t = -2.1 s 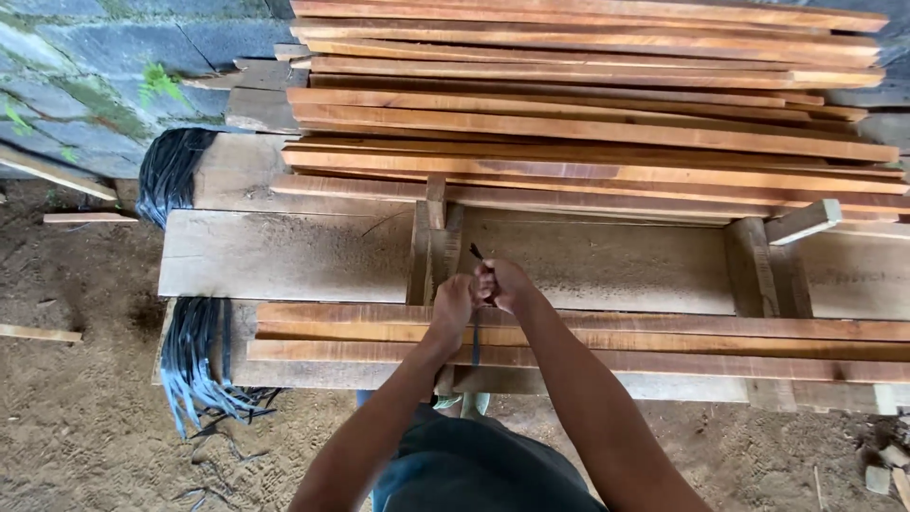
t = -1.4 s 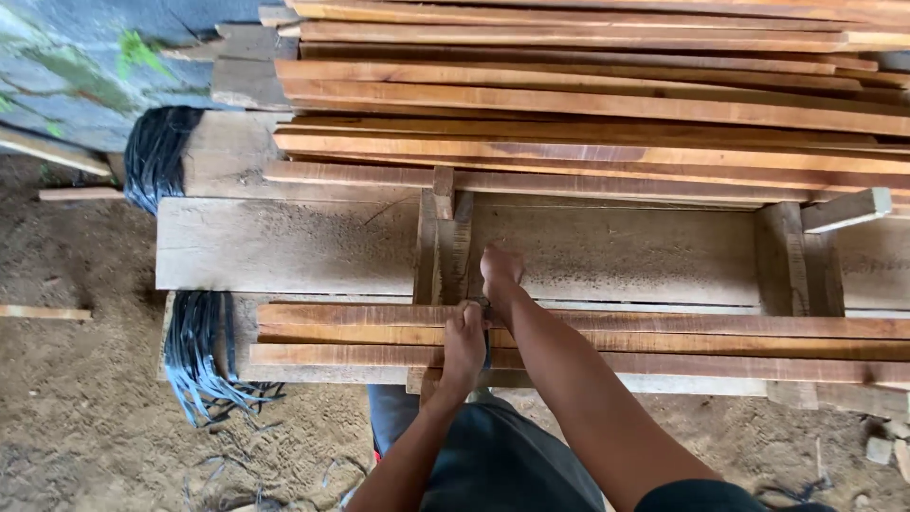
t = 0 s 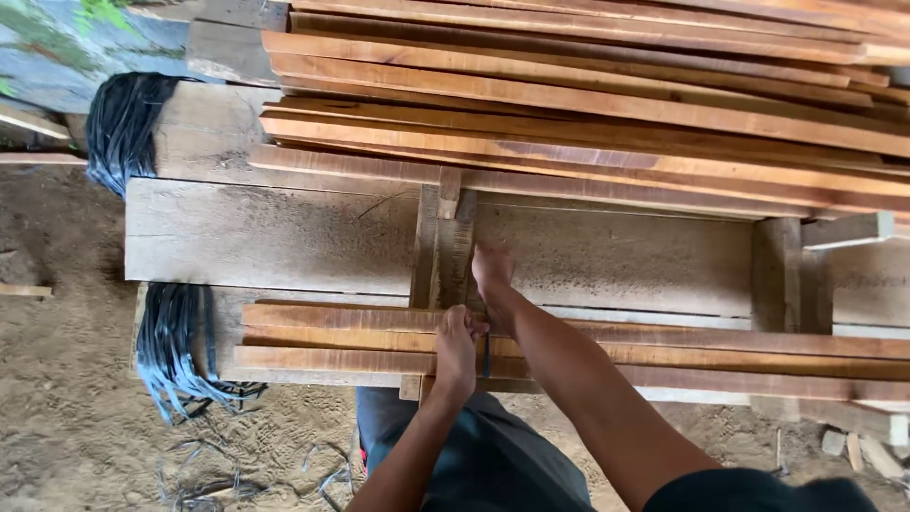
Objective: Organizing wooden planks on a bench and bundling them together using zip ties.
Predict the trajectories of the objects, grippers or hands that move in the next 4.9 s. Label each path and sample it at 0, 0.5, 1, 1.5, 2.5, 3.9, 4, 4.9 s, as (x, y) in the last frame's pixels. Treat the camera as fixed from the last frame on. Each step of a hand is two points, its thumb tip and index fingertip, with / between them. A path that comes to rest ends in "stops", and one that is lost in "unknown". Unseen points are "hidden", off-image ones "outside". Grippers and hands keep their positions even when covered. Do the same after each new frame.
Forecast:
left hand: (464, 304)/(465, 323) (466, 305)/(472, 323) (474, 314)/(483, 339) (471, 305)/(486, 330) (480, 321)/(497, 335) (469, 292)/(476, 309) (466, 304)/(465, 312) (471, 290)/(480, 301)
right hand: (479, 245)/(479, 262) (488, 247)/(491, 258) (493, 246)/(487, 261) (475, 237)/(483, 261) (489, 248)/(484, 268) (525, 336)/(507, 347) (517, 345)/(499, 352) (491, 360)/(485, 335)

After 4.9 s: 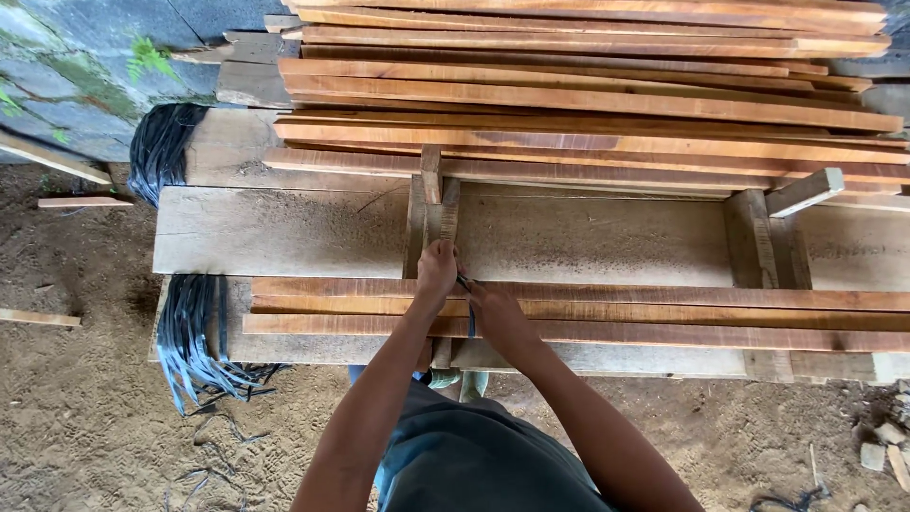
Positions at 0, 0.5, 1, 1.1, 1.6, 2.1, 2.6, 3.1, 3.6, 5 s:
left hand: (453, 246)/(463, 259) (432, 273)/(428, 288) (460, 266)/(457, 277) (464, 262)/(457, 268) (468, 254)/(472, 272) (475, 268)/(473, 259) (477, 277)/(466, 273) (471, 267)/(467, 266) (476, 268)/(473, 265) (465, 283)/(445, 276)
right hand: (470, 300)/(465, 281) (470, 288)/(465, 292) (475, 285)/(470, 290) (481, 278)/(472, 287) (500, 275)/(481, 275) (504, 247)/(487, 266) (451, 221)/(441, 231) (475, 274)/(469, 266) (486, 276)/(470, 260) (465, 273)/(489, 290)

